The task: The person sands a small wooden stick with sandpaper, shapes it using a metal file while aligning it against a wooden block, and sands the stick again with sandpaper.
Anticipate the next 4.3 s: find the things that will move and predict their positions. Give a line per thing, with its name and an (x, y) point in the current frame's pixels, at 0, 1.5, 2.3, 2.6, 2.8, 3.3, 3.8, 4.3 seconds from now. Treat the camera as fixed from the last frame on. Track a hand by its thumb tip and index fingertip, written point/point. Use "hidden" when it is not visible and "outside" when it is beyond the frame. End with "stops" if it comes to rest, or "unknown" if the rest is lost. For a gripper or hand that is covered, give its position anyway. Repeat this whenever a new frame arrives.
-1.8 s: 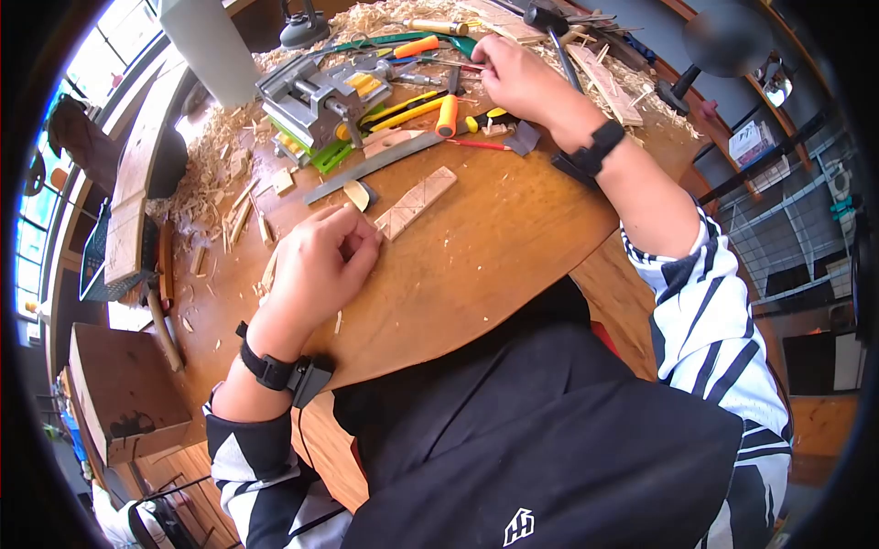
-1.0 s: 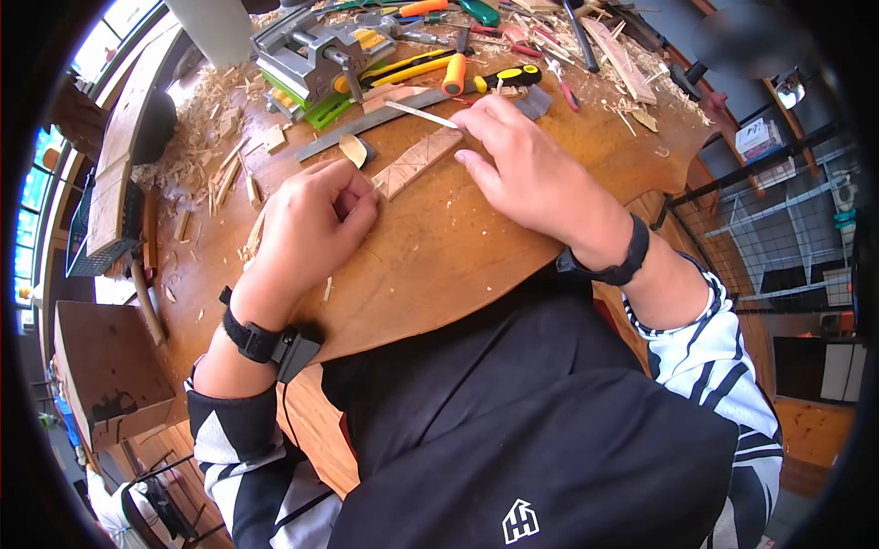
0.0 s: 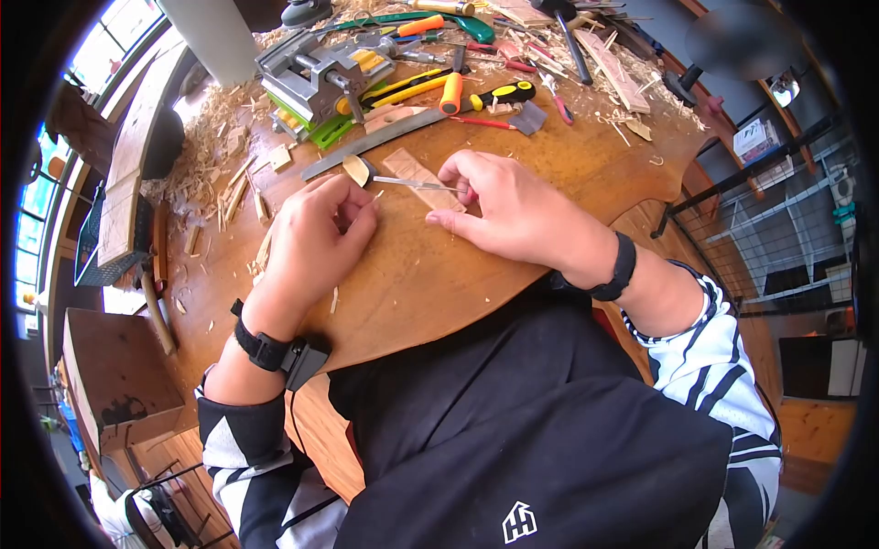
small metal needle file with red handle: (426, 185) (422, 177) (436, 188) (432, 196) (430, 206) (431, 205) (433, 198) (442, 202)
small thin wooden stick: (375, 198) (399, 220) (409, 215) (417, 207) (417, 206) (420, 206) (425, 202) (426, 203)
flat rectangular wooden block: (423, 184) (406, 173) stops
left hand: (372, 208)/(359, 210) (396, 223)/(382, 225) (400, 224)/(383, 228) (409, 218)/(393, 222) (409, 216)/(394, 221) (414, 216)/(398, 220) (416, 213)/(403, 215) (421, 213)/(406, 214)
right hand: (444, 218)/(454, 183) (439, 208)/(439, 177) (459, 205)/(445, 183) (479, 239)/(446, 200) (481, 253)/(454, 213) (481, 261)/(458, 212) (479, 259)/(460, 211) (485, 254)/(467, 209)

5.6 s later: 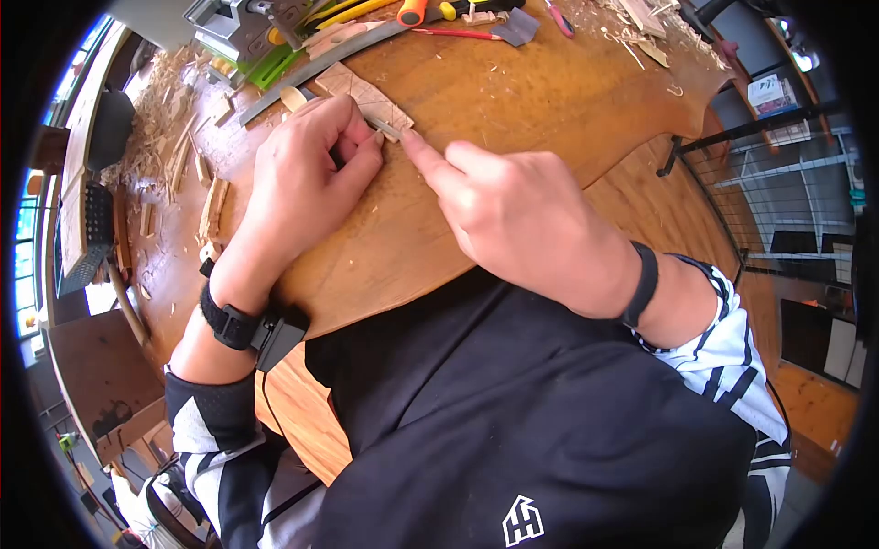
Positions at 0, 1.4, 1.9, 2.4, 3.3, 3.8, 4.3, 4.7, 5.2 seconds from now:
small metal needle file with red handle: (390, 132) (391, 128) (389, 125) (387, 124) (389, 118) (394, 126) (415, 90) (450, 66) (402, 72)
small thin wooden stick: (376, 135) (375, 125) (378, 127) (379, 126) (381, 126) (379, 128) (384, 127) (385, 120) (380, 117)
left hand: (369, 146)/(351, 147) (368, 139)/(347, 142) (372, 142)/(352, 145) (373, 143)/(353, 146) (373, 143)/(355, 145) (373, 144)/(355, 147) (374, 141)/(356, 144) (380, 129)/(366, 134) (373, 126)/(366, 126)
right hand: (461, 189)/(416, 139) (460, 188)/(424, 136) (461, 184)/(422, 129) (458, 189)/(427, 135) (466, 186)/(419, 129) (472, 191)/(425, 132) (479, 135)/(439, 93) (474, 89)/(466, 66) (406, 121)/(412, 107)

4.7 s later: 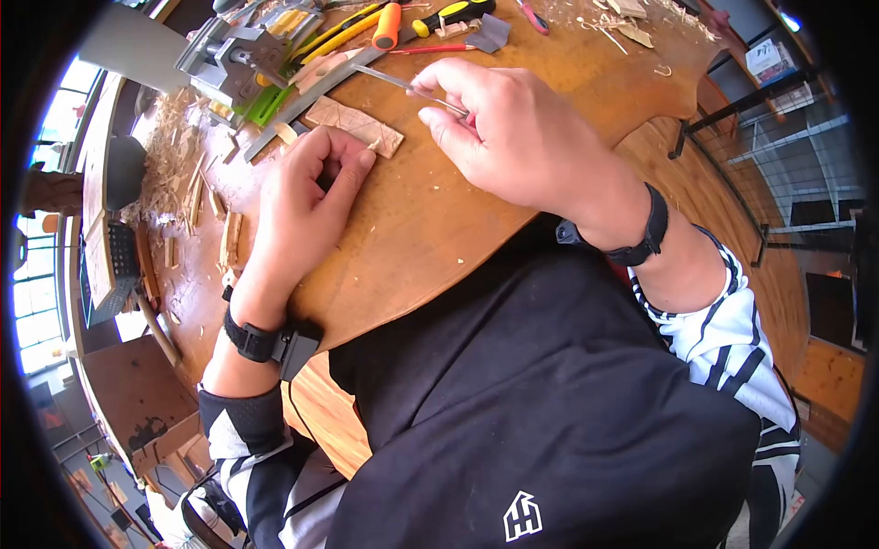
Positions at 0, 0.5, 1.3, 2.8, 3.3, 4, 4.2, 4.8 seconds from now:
small metal needle file with red handle: (416, 91) (374, 103) (367, 101) (329, 132) stops
small thin wooden stick: (371, 147) (362, 147) (347, 148) (295, 143) stops
left hand: (367, 156)/(356, 162) (358, 155)/(353, 155) (345, 154)/(341, 159) (305, 135)/(300, 145) (311, 140)/(298, 151) unknown
right hand: (442, 109)/(433, 88) (384, 149)/(390, 134) (367, 138)/(377, 138) (364, 149)/(351, 134) (351, 152)/(334, 130) (357, 151)/(341, 133) (362, 155)/(351, 144) (358, 157)/(348, 149)

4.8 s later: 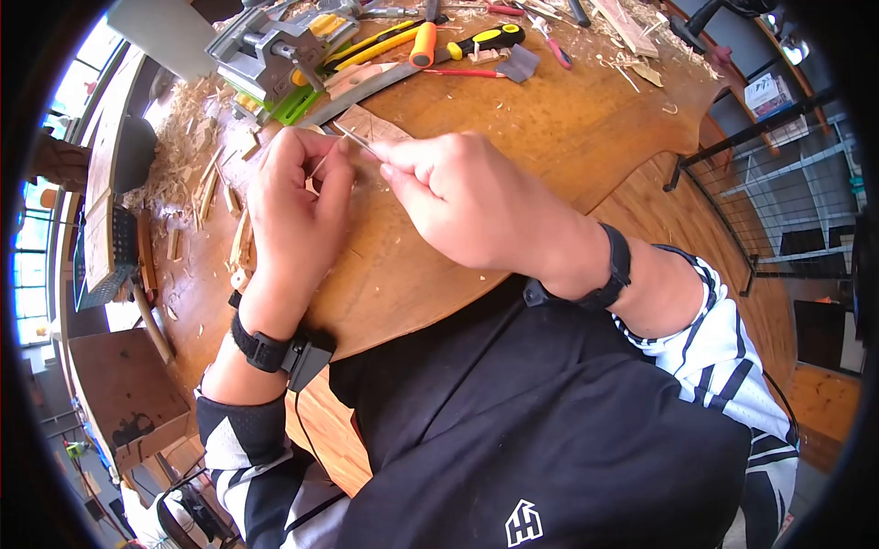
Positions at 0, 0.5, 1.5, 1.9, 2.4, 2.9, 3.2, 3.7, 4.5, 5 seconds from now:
small metal needle file with red handle: (365, 145) (383, 150) (370, 141) (367, 143) (382, 119) (399, 126) (388, 126) (394, 114) (299, 107) (248, 59)
small thin wooden stick: (330, 154) (324, 143) (343, 149) (339, 151) (318, 129) (365, 155) (366, 159) (361, 155) (278, 143) (232, 149)
left hand: (347, 148)/(334, 158) (331, 142)/(330, 149) (353, 149)/(346, 159) (350, 147)/(343, 157) (311, 132)/(320, 140) (358, 161)/(354, 173) (358, 163)/(356, 176) (345, 157)/(348, 169) (260, 137)/(280, 144) (215, 143)/(234, 141)
right hand: (400, 172)/(386, 162) (428, 175)/(410, 165) (412, 168)/(389, 149) (410, 170)/(385, 150) (414, 144)/(413, 139) (387, 163)/(394, 143) (385, 166)/(393, 152) (393, 155)/(398, 141) (316, 144)/(318, 133) (248, 84)/(270, 98)

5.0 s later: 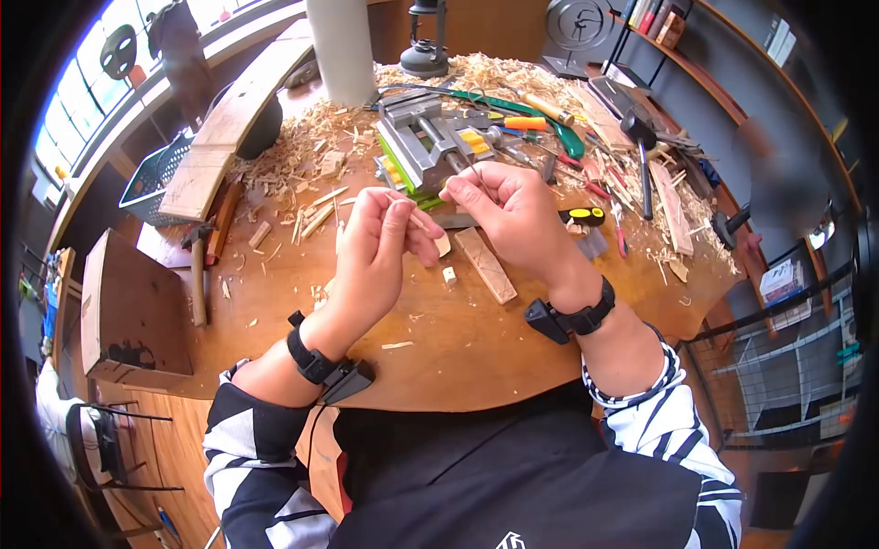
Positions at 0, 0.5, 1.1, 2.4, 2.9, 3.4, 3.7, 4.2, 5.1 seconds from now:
small metal needle file with red handle: (456, 165) hidden hidden hidden hidden (521, 216) (522, 280) (528, 283) (517, 282)
small thin wooden stick: (407, 215) (444, 213) (449, 215) (437, 198) (456, 201) (472, 264) (493, 274) stops
left hand: (399, 203)/(409, 210) (435, 183)/(439, 196) (445, 186)/(444, 208) (424, 172)/(429, 189) (447, 208)/(450, 199) (468, 267)/(464, 265) (487, 280)/(478, 277) stops
right hand: (451, 185)/(452, 200) (466, 176)/(464, 191) (459, 189)/(456, 190) (446, 219)/(449, 219) (465, 205)/(465, 203) (547, 236)/(536, 218) (541, 309)/(538, 288) (544, 300)/(539, 284) (538, 314)/(534, 302)

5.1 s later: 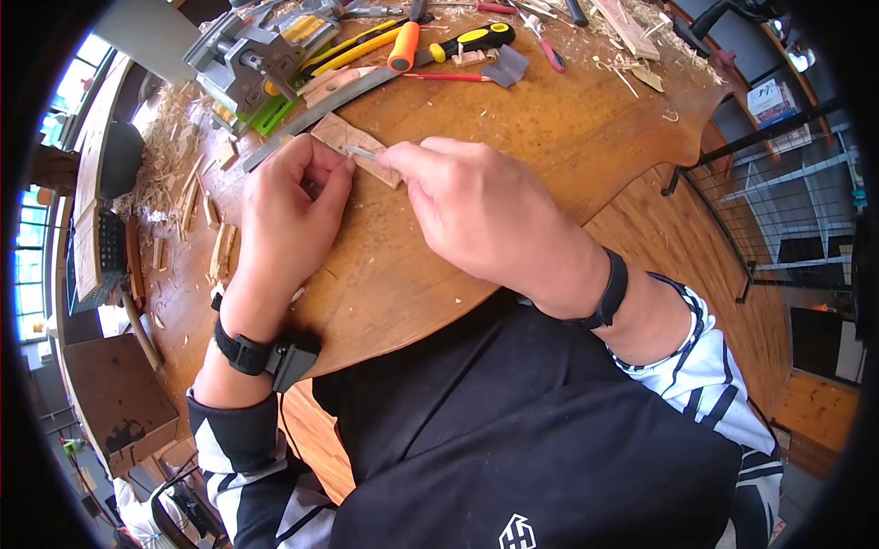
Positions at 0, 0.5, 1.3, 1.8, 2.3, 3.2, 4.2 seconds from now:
small metal needle file with red handle: (368, 154) (371, 152) (382, 154) (384, 151) hidden hidden (187, 99)
small thin wooden stick: (350, 155) (355, 157) (357, 153) (356, 152) (325, 133) (239, 141) (137, 137)
left hand: (346, 166)/(332, 174) (352, 165)/(338, 175) (354, 163)/(339, 175) (355, 161)/(337, 175) (320, 147)/(316, 152) (240, 140)/(244, 139) (116, 148)/(133, 122)
right hand: (420, 183)/(408, 168) (420, 183)/(408, 172) (425, 195)/(416, 179) (435, 179)/(409, 163) (362, 94)/(377, 68) (272, 76)/(281, 86) (157, 146)/(167, 150)

